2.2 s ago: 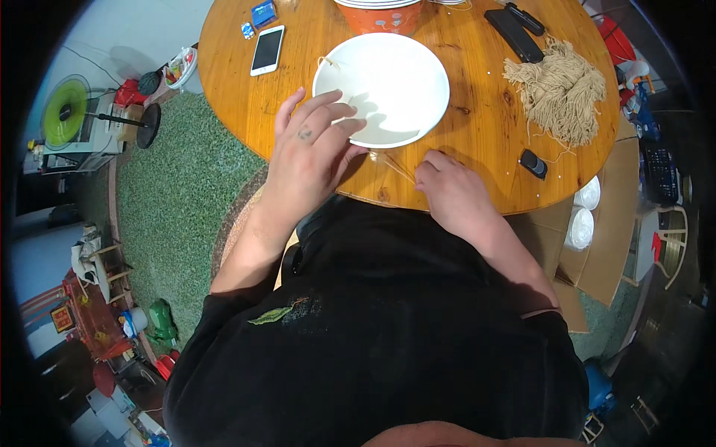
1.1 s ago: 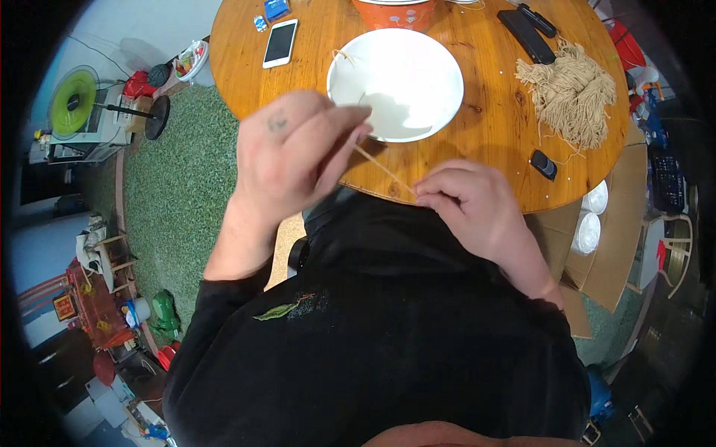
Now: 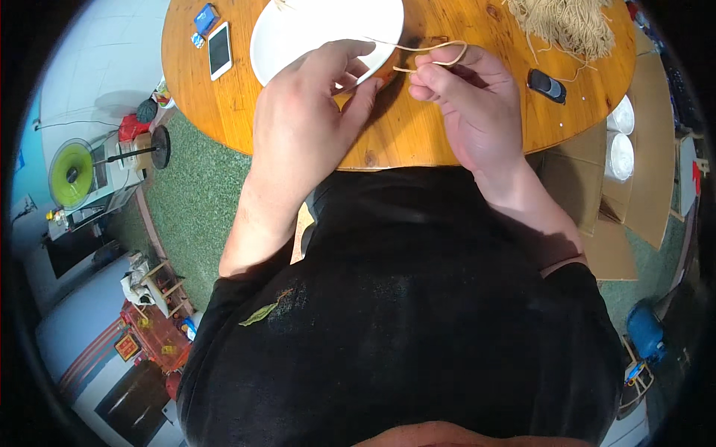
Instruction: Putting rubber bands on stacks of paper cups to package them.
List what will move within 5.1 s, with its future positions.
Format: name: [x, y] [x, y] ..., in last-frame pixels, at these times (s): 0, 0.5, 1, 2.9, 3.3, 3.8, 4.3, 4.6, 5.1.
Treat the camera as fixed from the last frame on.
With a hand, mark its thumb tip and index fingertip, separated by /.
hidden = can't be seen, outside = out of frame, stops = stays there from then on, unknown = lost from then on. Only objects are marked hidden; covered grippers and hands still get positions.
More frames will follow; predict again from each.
orange paper cup with white inside: [324, 28] [328, 36] [345, 48] [361, 21] [332, 33] [340, 27] [357, 28] [354, 33] [367, 31]
beige string: [442, 47] [434, 52] [423, 53] [393, 50] [373, 60] [400, 56] [427, 51] [423, 58] [409, 62]
left hand: [369, 84]/[365, 52] [367, 86]/[365, 60] [347, 58]/[360, 38] [393, 75]/[397, 44] [419, 71]/[417, 30] [394, 67]/[400, 41] [403, 74]/[403, 54] [412, 80]/[397, 65] [398, 70]/[401, 62]
right hand: [439, 71]/[431, 56] [401, 86]/[406, 79] [396, 83]/[402, 78] [413, 49]/[408, 42] [407, 62]/[399, 60] [428, 55]/[409, 47] [422, 61]/[424, 28] [417, 75]/[428, 32] [421, 65]/[428, 55]

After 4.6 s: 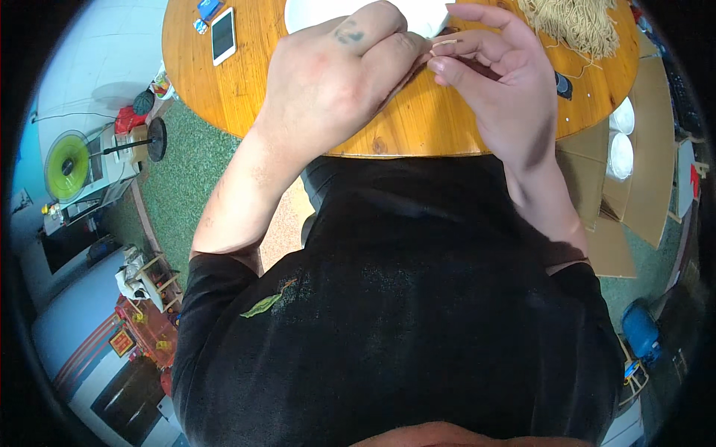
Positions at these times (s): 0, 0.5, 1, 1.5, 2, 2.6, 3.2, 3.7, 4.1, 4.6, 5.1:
orange paper cup with white inside: [375, 13] [388, 14] [392, 17] [397, 20] [389, 19] [393, 25] [395, 20] [392, 18] [388, 19] [392, 18] [369, 34]
beige string: [443, 42] [429, 45] [424, 55] [423, 60] [430, 59] [413, 55] [413, 62] [413, 62] [404, 64] [395, 49] [401, 58]
left hand: [434, 62]/[421, 45] [419, 52]/[423, 44] [420, 62]/[419, 65] [417, 70]/[416, 72] [431, 59]/[426, 58] [388, 15]/[389, 6] [397, 21]/[390, 15] [402, 26]/[394, 19] [396, 26]/[395, 20] [389, 27]/[392, 17] [428, 26]/[429, 20]
right hand: [436, 59]/[446, 20] [439, 50]/[448, 40] [427, 67]/[431, 55] [422, 75]/[419, 61] [452, 69]/[428, 68] [457, 78]/[439, 74] [452, 89]/[424, 87] [430, 93]/[426, 77] [421, 94]/[426, 86] [424, 69]/[418, 61] [417, 51]/[410, 56]

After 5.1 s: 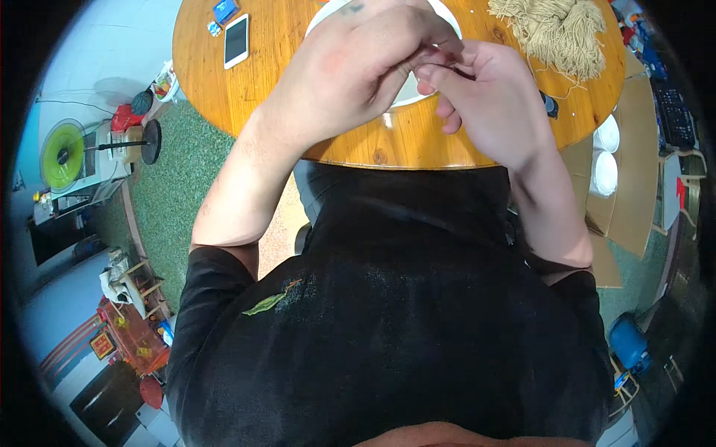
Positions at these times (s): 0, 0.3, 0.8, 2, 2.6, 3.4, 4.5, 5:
orange paper cup with white inside: [389, 50] [371, 73] [390, 73] [368, 73] [371, 76] [374, 80] [364, 71] [383, 61]
beige string: [414, 74] [426, 75] [435, 75] [433, 73] [458, 76] [458, 77] [444, 69] [435, 77]
left hand: [442, 48]/[444, 43] [450, 49]/[467, 43] [437, 46]/[447, 23] [415, 95]/[413, 88] [436, 94]/[429, 71] [445, 94]/[435, 73] [417, 86]/[430, 68] [418, 103]/[398, 87]
right hand: [427, 69]/[419, 73] [432, 76]/[431, 80] [439, 85]/[425, 101] [436, 89]/[427, 90] [464, 89]/[449, 87] [460, 96]/[457, 82] [477, 82]/[477, 73] [473, 80]/[478, 69]

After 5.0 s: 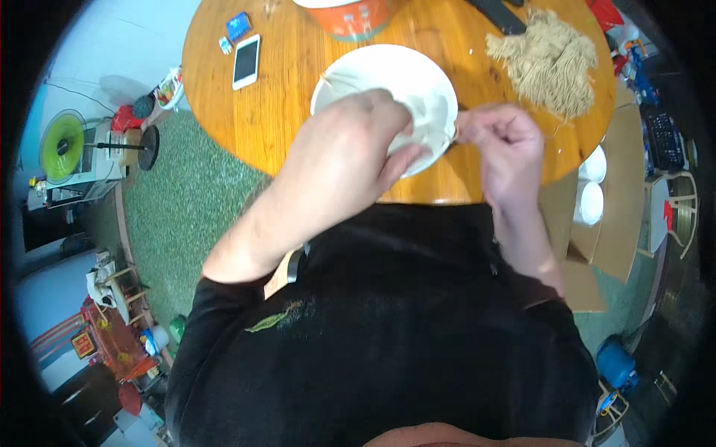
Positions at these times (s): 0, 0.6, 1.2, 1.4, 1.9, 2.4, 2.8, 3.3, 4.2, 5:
orange paper cup with white inside: [385, 107] [409, 154] outside hidden outside hidden hidden hidden hidden hidden
beige string: [431, 129] [413, 223] hidden hidden hidden hidden hidden hidden hidden hidden
orange paper cup with white inside: hidden outside outside outside outside outside outside hidden [353, 102] [339, 76]
left hand: [413, 146]/[396, 131] [390, 176]/[323, 163] [355, 129]/[334, 96] [356, 136]/[338, 111] [350, 134]/[334, 117] unknown
right hand: [465, 125]/[470, 114] [528, 172]/[444, 115] unknown

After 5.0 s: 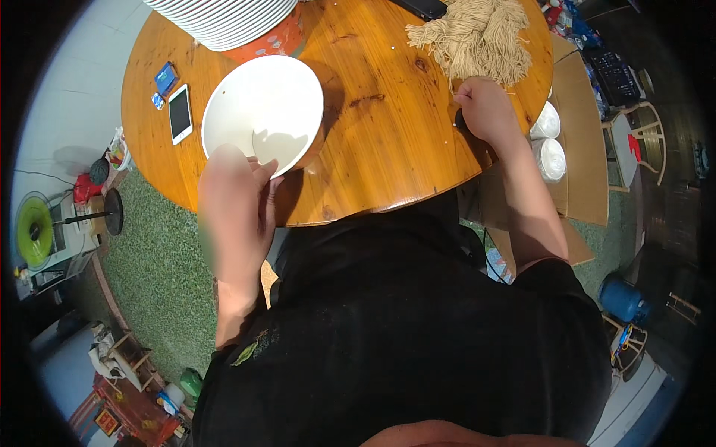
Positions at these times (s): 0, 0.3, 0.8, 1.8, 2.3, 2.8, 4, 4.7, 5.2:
orange paper cup with white inside: [263, 117] [263, 119] [271, 124] [271, 124] [271, 124] [271, 124] [271, 124] [282, 125] [294, 136]
beige string: [452, 85] [465, 86] [456, 102] [438, 123] [430, 154] [429, 155] [431, 161] [421, 154] [420, 156]
left hand: [274, 179]/[274, 165] [270, 181]/[268, 166] [334, 235]/[335, 225] [351, 204]/[353, 181] [331, 194]/[333, 169] [337, 197]/[341, 192] [334, 215]/[335, 207] [310, 163]/[309, 135] [299, 152]/[313, 137]
right hand: [459, 95]/[465, 97] [475, 95]/[479, 96] [453, 118]/[468, 113] [382, 192]/[392, 172] [347, 198]/[346, 189] [352, 201]/[356, 193] [355, 201]/[357, 200] [327, 155]/[331, 150] [327, 152]/[331, 149]

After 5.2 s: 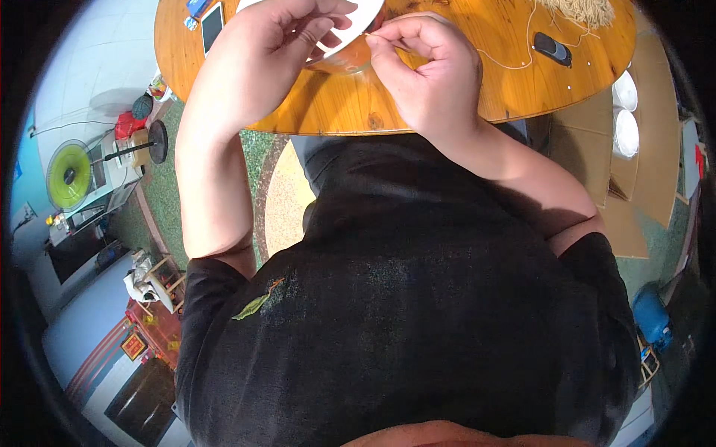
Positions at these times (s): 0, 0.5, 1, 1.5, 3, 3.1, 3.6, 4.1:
orange paper cup with white inside: [330, 20] [329, 16] [326, 3] [317, 1] [331, 8] [333, 12] [324, 5] [326, 4]
beige string: [494, 61] [488, 44] [485, 40] [483, 29] outside outside [345, 17] [365, 18]
left hand: [333, 33]/[354, 17] [355, 40]/[364, 37] [329, 24]/[342, 15] [344, 23]/[351, 19] [348, 51]/[324, 21] [359, 32]/[341, 4] [338, 54]/[307, 20] [345, 50]/[321, 17]
right hand: [374, 43]/[380, 39] [375, 44]/[381, 39] [368, 60]/[374, 53] [371, 60]/[373, 56] [368, 0]/outside [365, 1]/outside outside [366, 49]/[376, 41]

